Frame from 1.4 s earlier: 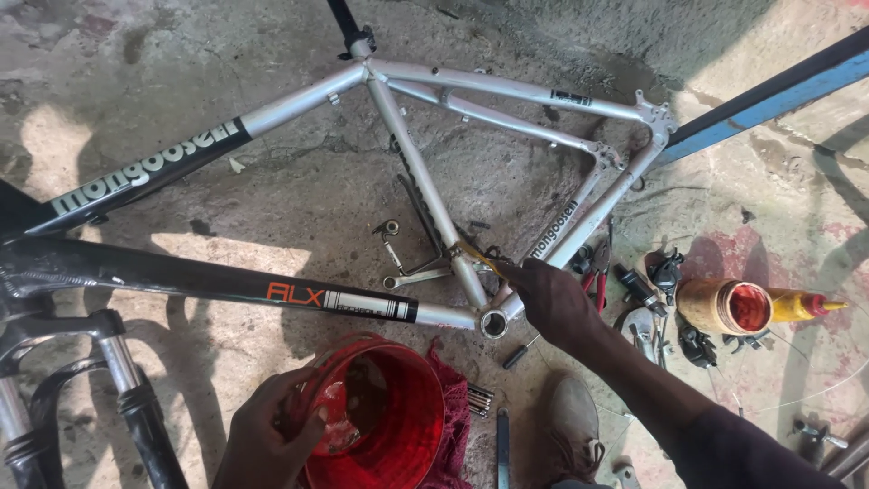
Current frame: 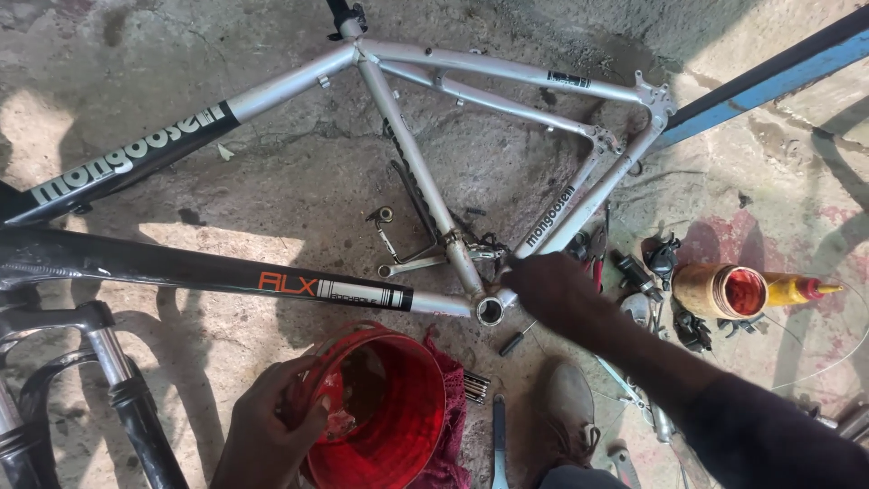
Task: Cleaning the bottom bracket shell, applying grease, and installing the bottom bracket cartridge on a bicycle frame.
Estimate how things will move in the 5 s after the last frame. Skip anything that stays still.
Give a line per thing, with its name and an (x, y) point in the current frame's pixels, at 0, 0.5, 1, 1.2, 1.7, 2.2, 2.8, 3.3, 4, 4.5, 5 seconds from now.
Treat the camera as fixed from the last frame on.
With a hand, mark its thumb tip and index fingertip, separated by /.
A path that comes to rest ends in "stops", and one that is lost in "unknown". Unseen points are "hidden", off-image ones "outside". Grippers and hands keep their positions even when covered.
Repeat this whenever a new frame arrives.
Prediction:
red plastic bucket: (373, 407) (369, 407) (368, 406) (373, 410) (370, 412) (278, 380) outside outside hidden hidden hidden
yellow toothbrush: (500, 281) (506, 287) (512, 283) (483, 301) (438, 334) (276, 336) outside hidden hidden hidden hidden
dark red cloth rag: (451, 421) (451, 421) (451, 421) (451, 421) (451, 421) (451, 421) (410, 367) (374, 369) (487, 456) (511, 318) (506, 320)
left hand: (321, 413)/(316, 368) (317, 413)/(316, 368) (314, 408)/(312, 364) (322, 410)/(321, 364) (315, 406)/(311, 367) (196, 389)/(189, 346) outside outside (456, 435)/(455, 426) (362, 326)/(348, 266) (358, 334)/(349, 267)
right hand: (532, 285)/(502, 282) (537, 280)/(531, 284) (550, 270)/(537, 275) (521, 284)/(498, 291) (471, 303)/(459, 308) (454, 432)/(455, 412) (432, 341)/(409, 326) (426, 305)/(404, 307) outside/(483, 463) (506, 312)/(507, 295) (477, 292)/(493, 285)

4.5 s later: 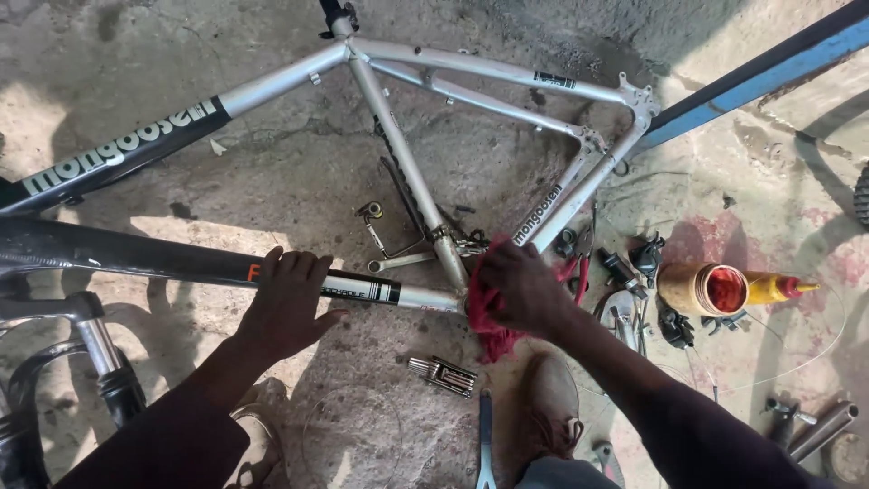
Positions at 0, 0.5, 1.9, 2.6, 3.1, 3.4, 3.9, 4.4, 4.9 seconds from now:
left hand: (344, 318)/(330, 259) (340, 326)/(331, 260) (344, 330)/(331, 266) (341, 327)/(338, 265) (339, 327)/(337, 266) (342, 326)/(336, 266) (346, 328)/(337, 268) (346, 328)/(336, 267) (431, 331)/(435, 286)
right hand: (487, 305)/(489, 288) (460, 285)/(477, 278) (466, 326)/(474, 286) (481, 305)/(485, 278) (487, 312)/(476, 275) (485, 313)/(480, 278) (476, 300)/(477, 282) (460, 324)/(467, 282) (488, 325)/(490, 310)

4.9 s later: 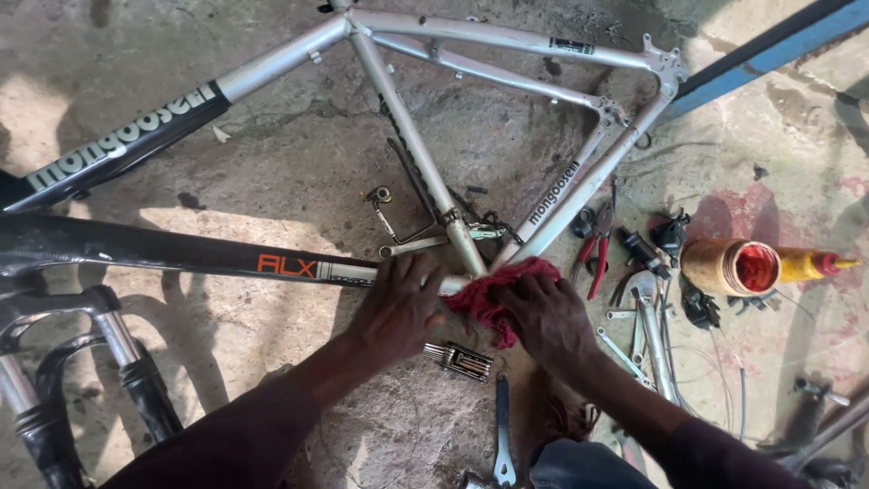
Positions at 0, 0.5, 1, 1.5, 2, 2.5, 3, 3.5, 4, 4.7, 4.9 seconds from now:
dark red cloth rag: (494, 296) (521, 287) (483, 293) (481, 305) (479, 307) (481, 310) (499, 326) (435, 250) (451, 261) stops
left hand: (439, 317)/(442, 271) (366, 291)/(338, 248) (360, 292)/(336, 251) stops
right hand: (498, 311)/(500, 295) (488, 286)/(473, 284) (477, 312)/(486, 304) (498, 289)/(512, 288) (481, 275)/(485, 274) (488, 275)/(476, 266) (507, 287)/(503, 285) (438, 220)/(460, 208) (461, 264)/(475, 261) (443, 230)/(459, 222) (442, 221)/(444, 219)

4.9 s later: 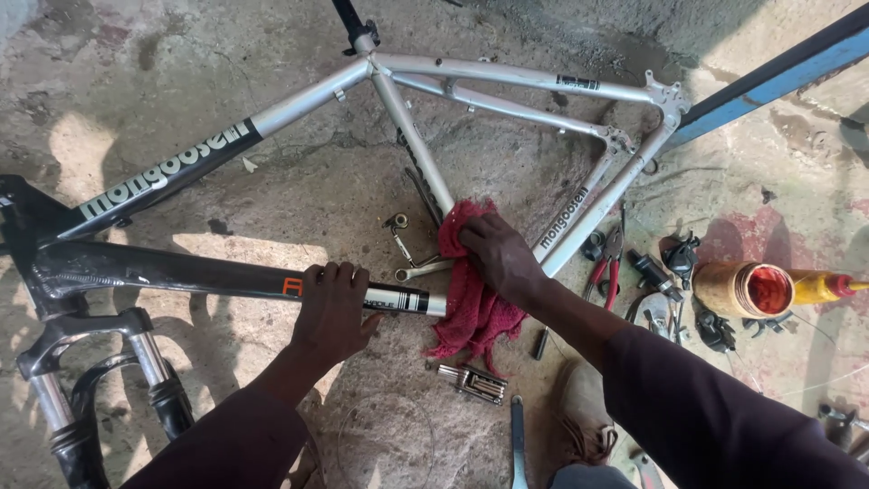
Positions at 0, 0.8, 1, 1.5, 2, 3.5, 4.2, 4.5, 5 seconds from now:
dark red cloth rag: (471, 285) (469, 294) (471, 295) (481, 302) (478, 289) (514, 321) (512, 298) (511, 305) (472, 327)
right hand: (460, 247)/(462, 245) (454, 267)/(487, 277) (461, 262)/(487, 279) (459, 295)/(483, 285) (489, 335)/(476, 300) (527, 325)/(524, 305) (532, 323)/(528, 318) (490, 336)/(515, 347) (496, 292)/(487, 303)

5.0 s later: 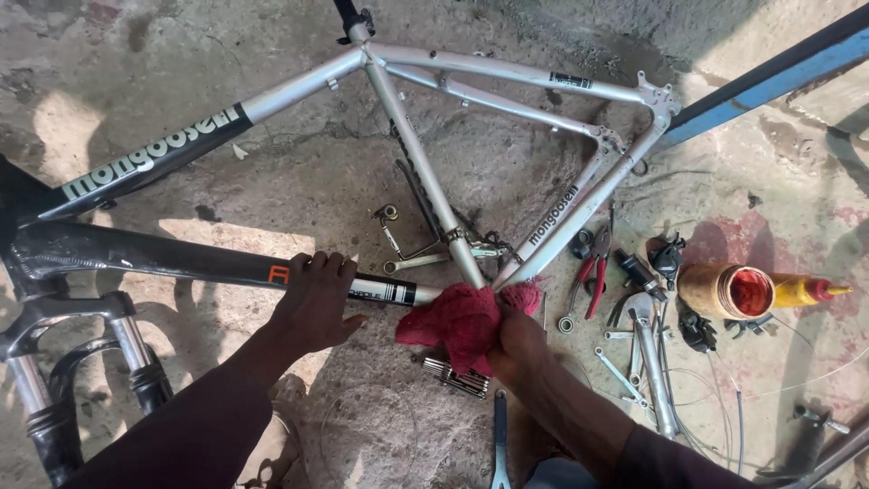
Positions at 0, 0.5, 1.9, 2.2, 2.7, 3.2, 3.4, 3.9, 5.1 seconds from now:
dark red cloth rag: (462, 323) (474, 344) (494, 323) (492, 324) (489, 325) (489, 335) (465, 358) (446, 369) (628, 453)
left hand: (359, 322)/(350, 271) (357, 324)/(349, 273) (361, 320)/(351, 276) (362, 317)/(349, 272) (364, 322)/(349, 274) (385, 327)/(369, 260) (467, 411)/(469, 320) (438, 372)/(430, 325) (438, 329)/(452, 291)
right hand: (486, 289)/(477, 299) (475, 328)/(506, 336) (499, 301)/(503, 297) (484, 299)/(482, 295) (469, 304)/(473, 311) (498, 360)/(492, 349) (452, 360)/(449, 358) (469, 372)/(449, 354) (745, 296)/(733, 291)

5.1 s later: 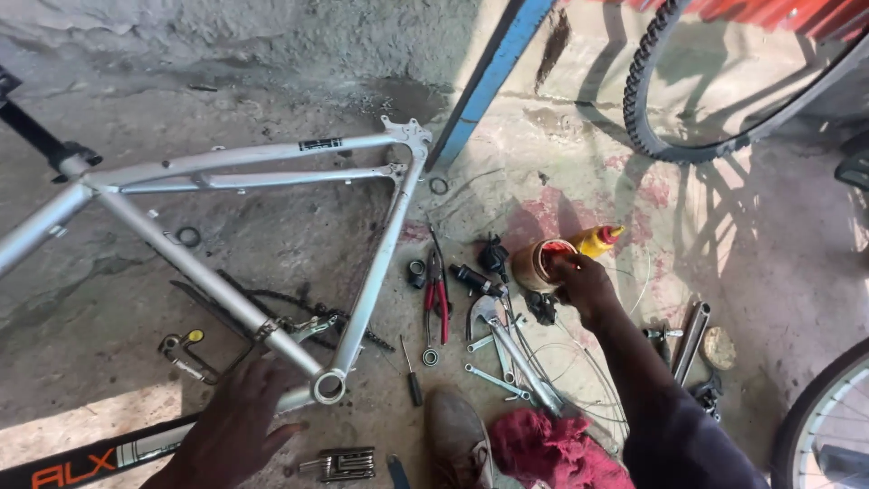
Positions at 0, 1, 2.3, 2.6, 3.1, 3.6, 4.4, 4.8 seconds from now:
left hand: (299, 430)/(297, 384) (269, 429)/(240, 414) (268, 434)/(243, 419) (270, 438)/(241, 424) (281, 429)/(255, 404) (324, 420)/(290, 396) (291, 427)/(271, 400) (295, 423)/(274, 400)
right hand: (560, 264)/(553, 262) (459, 322)/(449, 294) (364, 390)/(348, 374) (380, 417)/(354, 374) (479, 304)/(482, 282) (555, 288)/(574, 248) (356, 409)/(333, 390) (349, 406)/(330, 390)

